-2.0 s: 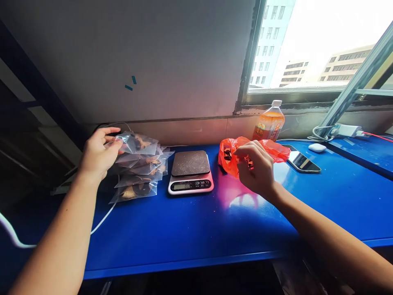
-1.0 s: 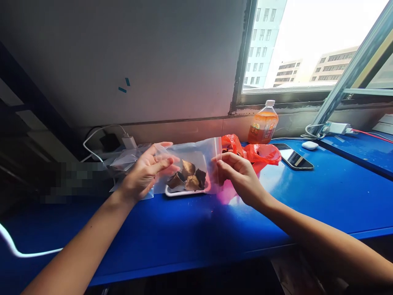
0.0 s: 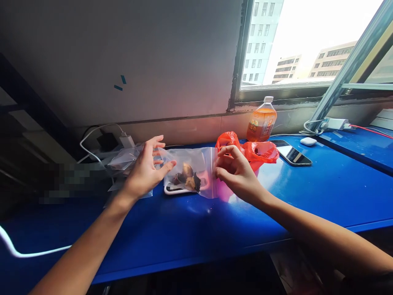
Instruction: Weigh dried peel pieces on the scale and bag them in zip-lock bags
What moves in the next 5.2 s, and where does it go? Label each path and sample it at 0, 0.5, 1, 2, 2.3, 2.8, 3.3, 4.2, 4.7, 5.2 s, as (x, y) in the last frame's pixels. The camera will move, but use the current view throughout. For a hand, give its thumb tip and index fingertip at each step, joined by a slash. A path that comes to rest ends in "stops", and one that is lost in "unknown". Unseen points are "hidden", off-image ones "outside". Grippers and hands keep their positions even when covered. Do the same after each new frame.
clear zip-lock bag: (187, 172) (190, 175) (193, 173) (187, 173) (184, 171) (185, 173) (174, 176) (199, 185) (230, 167) hidden
red plastic bag of dried peel: (247, 152) (247, 152) (247, 152) (247, 152) (247, 152) (247, 152) (247, 152) (247, 152) (247, 152) (234, 157)
left hand: (176, 162)/(163, 138) (214, 203)/(200, 201) (203, 192)/(207, 199) (198, 188)/(199, 198) (200, 190)/(199, 196) (199, 192)/(197, 203) (195, 191)/(193, 202) (205, 208)/(220, 176) (254, 215)/(218, 107) (226, 148)/(228, 128)
right hand: (216, 172)/(220, 160) (208, 191)/(217, 181) (211, 194)/(211, 198) (207, 193)/(205, 190) (207, 189)/(202, 189) (211, 191)/(206, 196) (199, 191)/(192, 170) (202, 211)/(196, 168) (254, 200)/(222, 192) unknown

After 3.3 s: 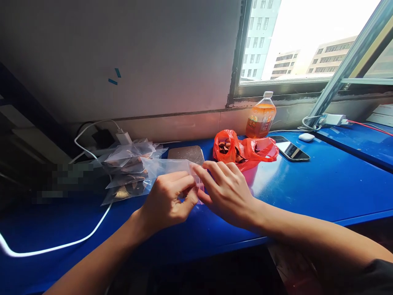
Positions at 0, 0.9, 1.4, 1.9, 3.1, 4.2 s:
clear zip-lock bag: (173, 172) (199, 181) (231, 163) hidden (234, 110) (194, 216)
red plastic bag of dried peel: (243, 151) (243, 151) (243, 151) (234, 153) (235, 139) (234, 147)
left hand: (195, 187)/(193, 198) (205, 204)/(221, 172) unknown
right hand: (199, 188)/(192, 166) (203, 207)/(196, 164) (255, 195)/(222, 188) unknown

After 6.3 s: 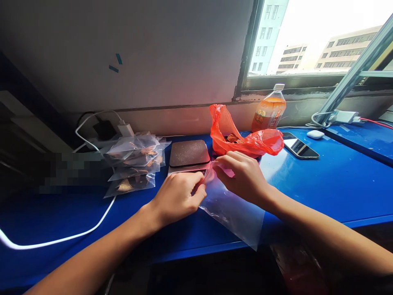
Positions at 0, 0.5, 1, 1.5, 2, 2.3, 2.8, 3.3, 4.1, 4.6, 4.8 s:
clear zip-lock bag: (232, 206) (234, 208) (227, 207) (224, 213) (213, 221) (217, 198) (216, 215) (215, 206) (218, 215) (221, 229) (221, 232)
left hand: (202, 186)/(200, 195) (209, 185)/(206, 192) (211, 183)/(213, 184) (207, 181)/(210, 183) (202, 180)/(203, 180) (190, 165)/(187, 169) (190, 167)/(188, 173) (193, 167)/(192, 169) (195, 172)/(196, 174) (206, 181)/(207, 181) (206, 181)/(205, 182)
right hand: (218, 166)/(217, 169) (216, 167)/(216, 172) (212, 170)/(214, 174) (211, 175)/(212, 179) (211, 174)/(213, 178) (225, 157)/(227, 160) (223, 170)/(221, 171) (224, 166)/(221, 168) (218, 172)/(213, 173) (215, 179)/(207, 178) (212, 180)/(205, 178)

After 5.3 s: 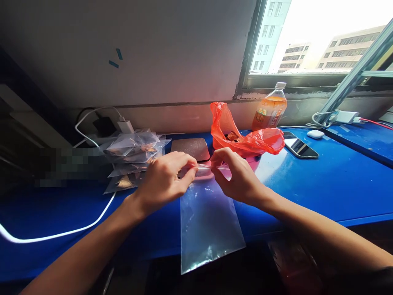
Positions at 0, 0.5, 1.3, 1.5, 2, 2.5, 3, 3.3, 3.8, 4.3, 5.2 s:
clear zip-lock bag: (209, 217) (198, 217) (286, 193) (293, 180) stops
clear zip-lock bag: (134, 144) (134, 144) (134, 144) (136, 142) (131, 129) (209, 176) (198, 206) (195, 217) (192, 228) (192, 235) (188, 236)
left hand: (195, 169)/(197, 171) (200, 173)/(200, 175) (132, 133)/(129, 131) (146, 145)/(136, 134) (125, 129)/(128, 123) (180, 182)/(205, 180) (193, 169)/(199, 165) (206, 178)/(211, 170) (199, 176)/(203, 179) (206, 185)/(208, 192) (197, 194)/(203, 190)
right hand: (216, 168)/(214, 165) (213, 172)/(208, 171) (278, 165)/(272, 168) (281, 156)/(278, 151) (287, 153)/(308, 146) (228, 144)/(215, 149) (209, 170)/(206, 168) (207, 175)/(206, 162) (209, 182)/(207, 166) (215, 189)/(219, 181) (209, 193)/(210, 193)

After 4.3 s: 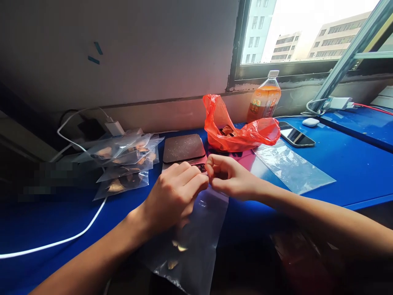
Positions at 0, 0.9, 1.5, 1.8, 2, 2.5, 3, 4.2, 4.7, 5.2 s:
clear zip-lock bag: (187, 238) (185, 237) (191, 249) (204, 243) (213, 238) (190, 144) (269, 110) (244, 108) (251, 90) (192, 123)
left hand: (201, 182)/(203, 189) (192, 192)/(198, 187) (189, 197)/(191, 198) (184, 194)/(179, 197) (180, 194)/(172, 196) unknown
right hand: (211, 185)/(215, 177) (205, 190)/(206, 190) (206, 196)/(211, 197) (207, 194)/(219, 189) (211, 192)/(227, 183) (226, 193)/(229, 182) (273, 141)/(278, 137) (243, 83)/(256, 87) (281, 37)/(292, 32) (244, 124)/(239, 131)

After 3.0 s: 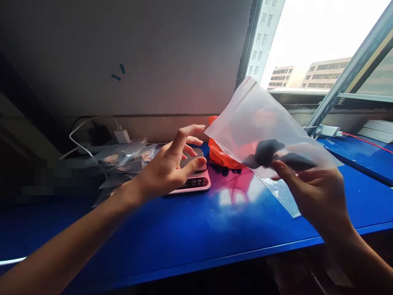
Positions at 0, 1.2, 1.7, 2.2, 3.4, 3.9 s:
clear zip-lock bag: (267, 135) (246, 130) (252, 116) (202, 142) (189, 214) (199, 257)
left hand: (204, 161)/(202, 133) (180, 190)/(194, 172) (184, 192)/(198, 180) (159, 158)/(182, 158) (174, 175)/(176, 188) (190, 200)/(187, 212)
right hand: (271, 163)/(276, 160) (245, 110)/(256, 113) (276, 82)/(285, 77) (247, 148)/(243, 154) (211, 174)/(211, 176) (202, 202)/(187, 192)

